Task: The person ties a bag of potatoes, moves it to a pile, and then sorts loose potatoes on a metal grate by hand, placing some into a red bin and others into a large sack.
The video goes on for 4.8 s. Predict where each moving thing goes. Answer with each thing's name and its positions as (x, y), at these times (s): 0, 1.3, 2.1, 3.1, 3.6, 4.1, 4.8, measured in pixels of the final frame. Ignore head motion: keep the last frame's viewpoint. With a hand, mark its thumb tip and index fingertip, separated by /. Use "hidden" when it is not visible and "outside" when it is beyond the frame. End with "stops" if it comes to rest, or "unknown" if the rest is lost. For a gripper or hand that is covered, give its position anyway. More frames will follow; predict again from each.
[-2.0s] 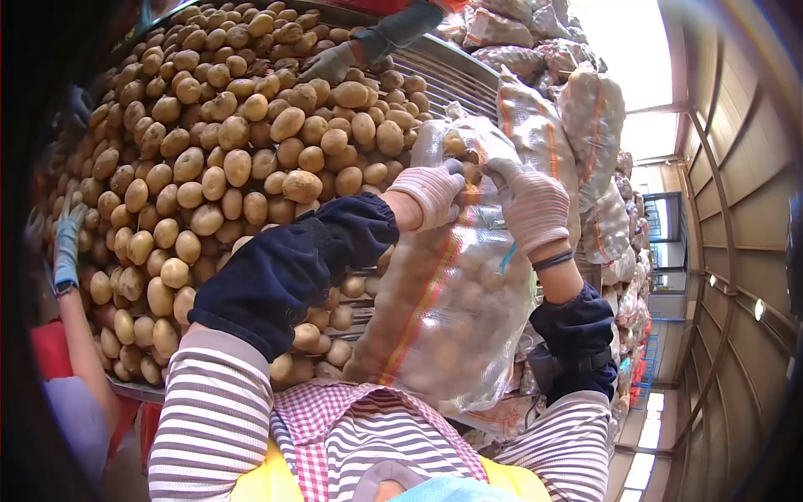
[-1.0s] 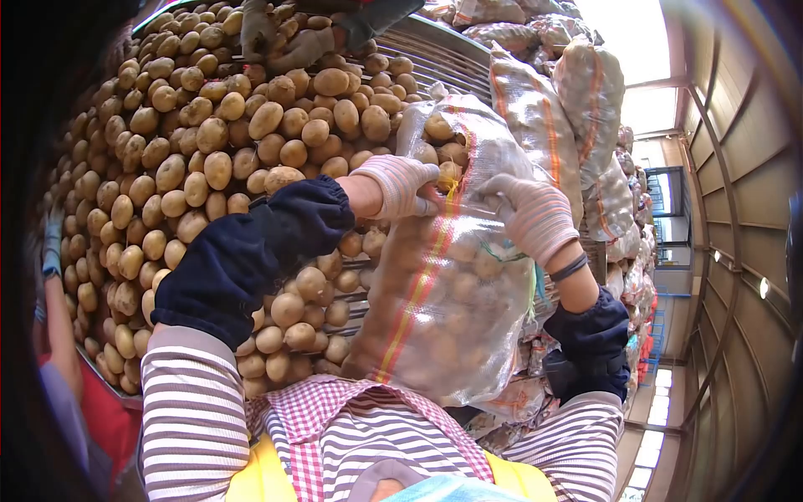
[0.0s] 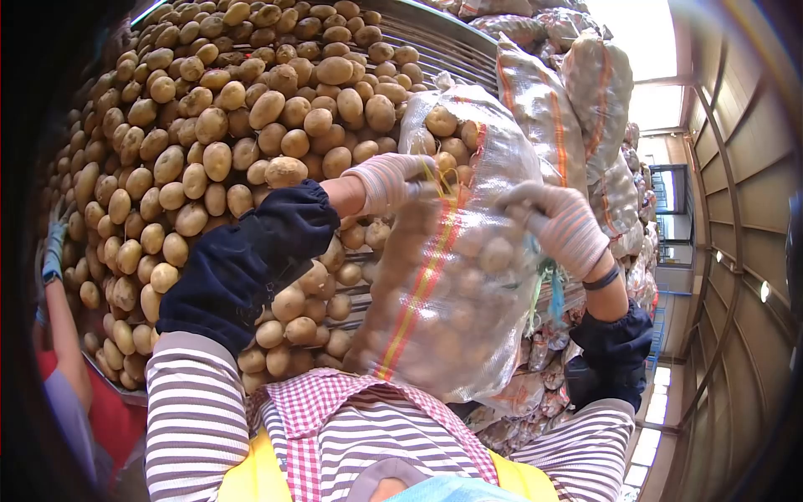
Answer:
translucent woven sack with orange stripes: (452, 251) (451, 256) (444, 261) (444, 274) (448, 271) (443, 284) (447, 282)
bunch of green twine: (551, 289) (497, 268) (525, 307) (485, 314) (486, 334) (497, 356) (504, 371)
left hand: (435, 195)/(432, 181) (446, 248)/(437, 194) (419, 256)/(417, 233) (436, 274)/(441, 244) (429, 285)/(429, 261) (411, 292)/(403, 277) (434, 312)/(448, 287)
right hand: (506, 219)/(499, 208) (481, 198)/(479, 187) (477, 220)/(480, 214) (466, 230)/(468, 217) (469, 255)/(469, 250) (481, 281)/(473, 269) (500, 287)/(499, 273)

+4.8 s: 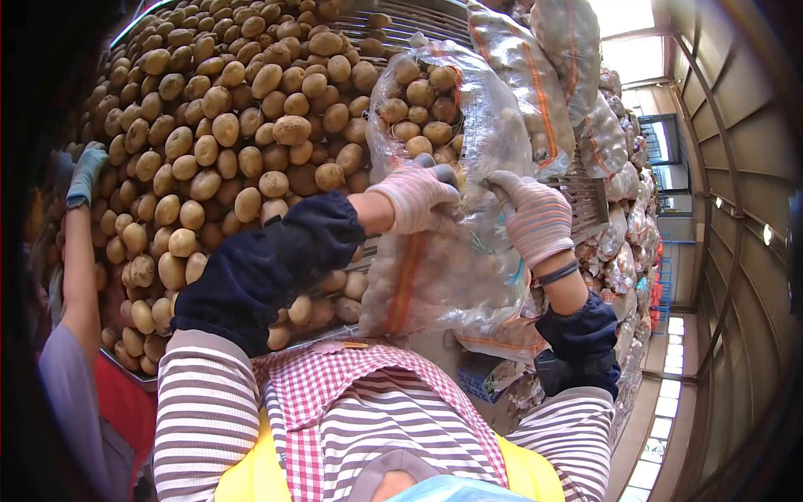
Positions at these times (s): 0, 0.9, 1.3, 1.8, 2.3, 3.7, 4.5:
translucent woven sack with orange stripes: (449, 195) (452, 193) (463, 200) (467, 214) (471, 213) (473, 237) (490, 262)
bunch of green twine: (516, 271) hidden hidden hidden hidden hidden (535, 337)
left hand: (442, 226)/(451, 203) (421, 231)/(426, 219) (433, 251)/(437, 216) (408, 262)/(410, 247) (385, 274)/(381, 260) (402, 300)/(394, 284) (408, 333)/(418, 325)
right hand: (497, 190)/(494, 179) (469, 230)/(464, 221) (504, 250)/(498, 235) (474, 280)/(463, 271) (485, 297)/(482, 296) (485, 295)/(476, 285) (476, 327)/(473, 311)

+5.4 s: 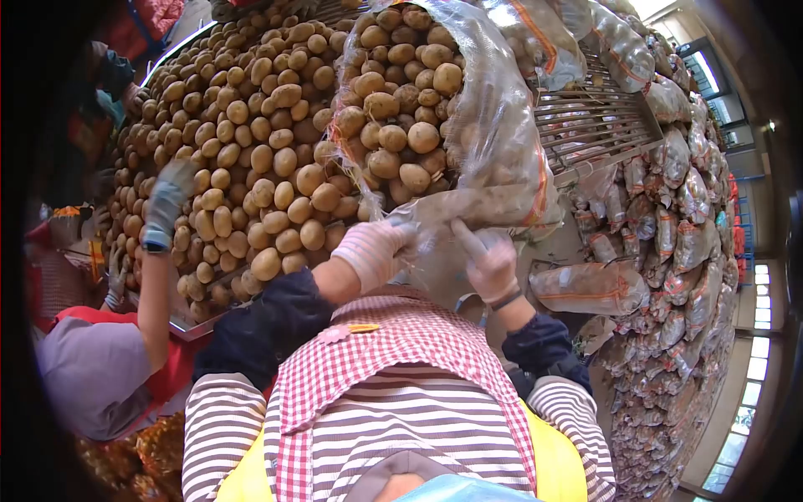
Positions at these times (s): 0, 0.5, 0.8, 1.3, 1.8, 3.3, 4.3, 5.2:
translucent woven sack with orange stripes: (462, 144) (465, 151) (469, 151) (464, 154) (478, 159) (477, 76) (400, 55) (213, 76)
bunch of green twine: (520, 237) (515, 251) (544, 246) (502, 265) (474, 277) (608, 130) hidden hidden
left hand: (407, 255)/(408, 241) (399, 267)/(397, 250) (400, 266)/(400, 248) (390, 269)/(393, 251) (380, 268)/(384, 249) (558, 128)/(537, 119) (388, 15)/(391, 26) (119, 148)/(128, 132)
right hand: (471, 248)/(454, 221) (469, 270)/(456, 244) (462, 259)/(453, 230) (464, 267)/(455, 239) (493, 278)/(488, 252) (551, 213)/(538, 232) (524, 102)/(508, 85) (113, 138)/(123, 149)

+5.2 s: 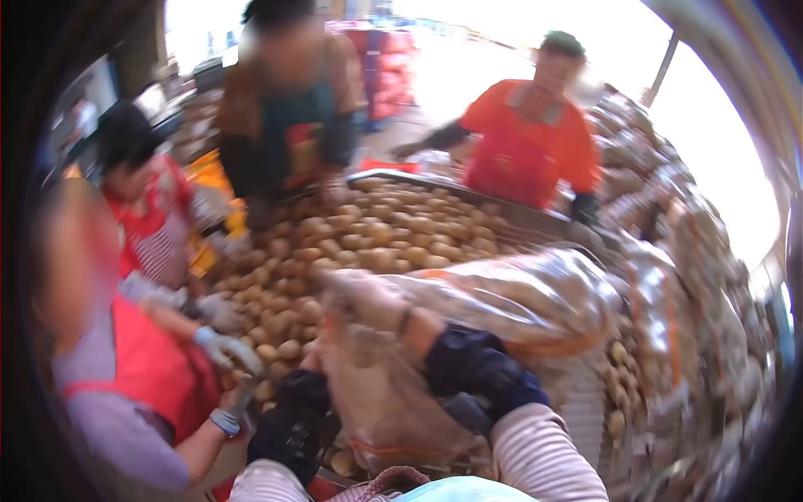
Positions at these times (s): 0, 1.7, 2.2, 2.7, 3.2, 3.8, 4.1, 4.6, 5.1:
translucent woven sack with orange stripes: (464, 333) (475, 354) (475, 322) (420, 333) (496, 287) (602, 305) (600, 298) (564, 254) (590, 189)
crumpled white paper sheet: hidden hidden hidden (446, 390) (407, 429) (406, 444) (402, 445) (395, 434) (397, 429)
left hand: (328, 294)/(346, 287) (452, 334)/(442, 319) (445, 406)/(428, 357) (406, 377)/(396, 359) (364, 432)/(355, 422) (353, 466)/(341, 459) (351, 468)/(340, 463) (346, 455)/(337, 449) (354, 452)/(342, 440)
right hand: (327, 275)/(331, 299) (450, 461)/(448, 457) (536, 407)/(530, 428) (495, 388)/(485, 402) (634, 289)/(637, 317) (729, 343)/(702, 379) (653, 388)/(641, 392) (603, 338)/(615, 333) (547, 283)/(560, 260)

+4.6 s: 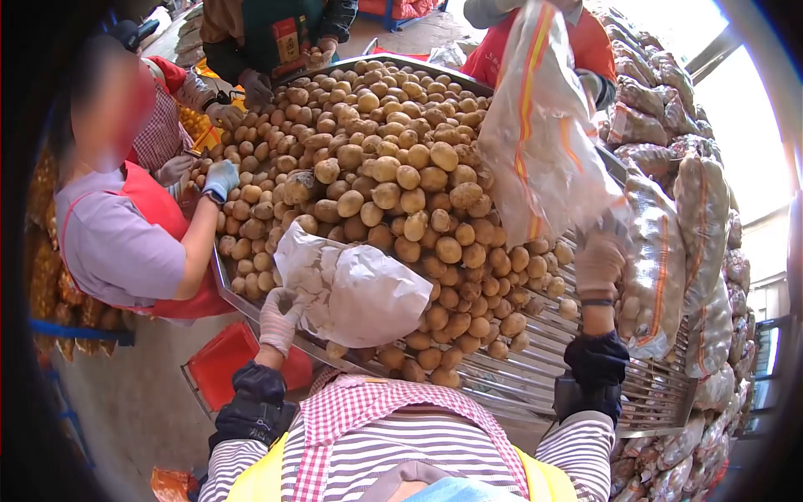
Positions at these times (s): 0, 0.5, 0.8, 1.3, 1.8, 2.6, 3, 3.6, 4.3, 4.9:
translucent woven sack with orange stripes: (542, 132) (585, 87) (578, 113) (605, 183) (601, 256) (552, 111) (552, 111) (552, 111) hidden hidden
crumpled white paper sheet: (351, 289) (355, 287) (354, 284) (352, 282) (352, 279) (361, 289) (430, 332) (482, 409) (534, 477) outside
left hand: (301, 305)/(293, 296) (309, 302)/(300, 290) (309, 301)/(300, 288) (308, 300)/(300, 287) (312, 299)/(293, 276) (314, 286)/(307, 268) (386, 320)/(390, 306) (465, 399)/(485, 381) (541, 479)/(556, 465) (592, 439)/(608, 428)
right hand: (577, 231)/(591, 232) (526, 164)/(543, 144) (556, 189)/(561, 183) (575, 226)/(576, 209) (614, 269)/(614, 268) (514, 293)/(540, 263) (443, 333)/(447, 275) (514, 408)/(523, 398) (563, 489)/(560, 476) outside

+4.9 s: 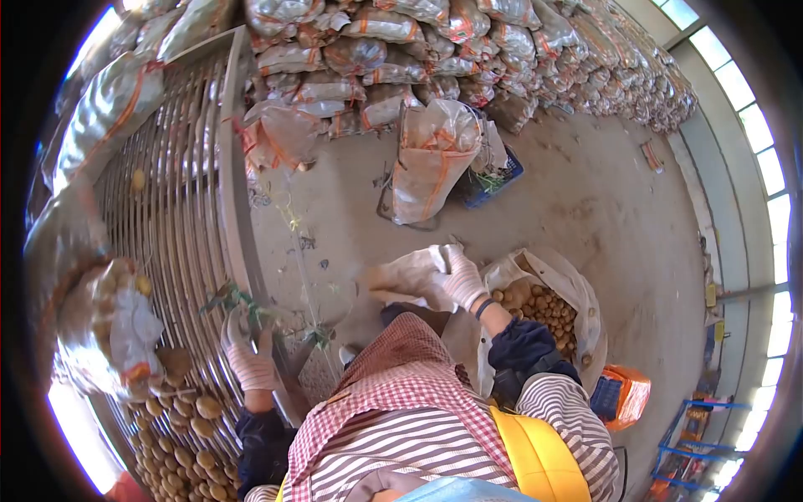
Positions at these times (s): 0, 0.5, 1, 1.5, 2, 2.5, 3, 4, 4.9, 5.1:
crumpled white paper sheet: (414, 276) (517, 154) (497, 116) (482, 120) hidden hidden hidden hidden hidden hidden
left hand: (267, 328)/(238, 310) (249, 299)/(224, 306) (234, 310)/(221, 314) (248, 305)/(227, 318) (274, 292)/(244, 295) (316, 437)/(289, 448) (306, 441)/(288, 448) outside outside outside
right hand: (436, 268)/(442, 250) (531, 156)/(540, 151) (503, 127)/(516, 119) (475, 216)/(475, 215) (402, 207)/(398, 200) (229, 338)/(209, 338) (185, 383)/(167, 372) outside outside outside

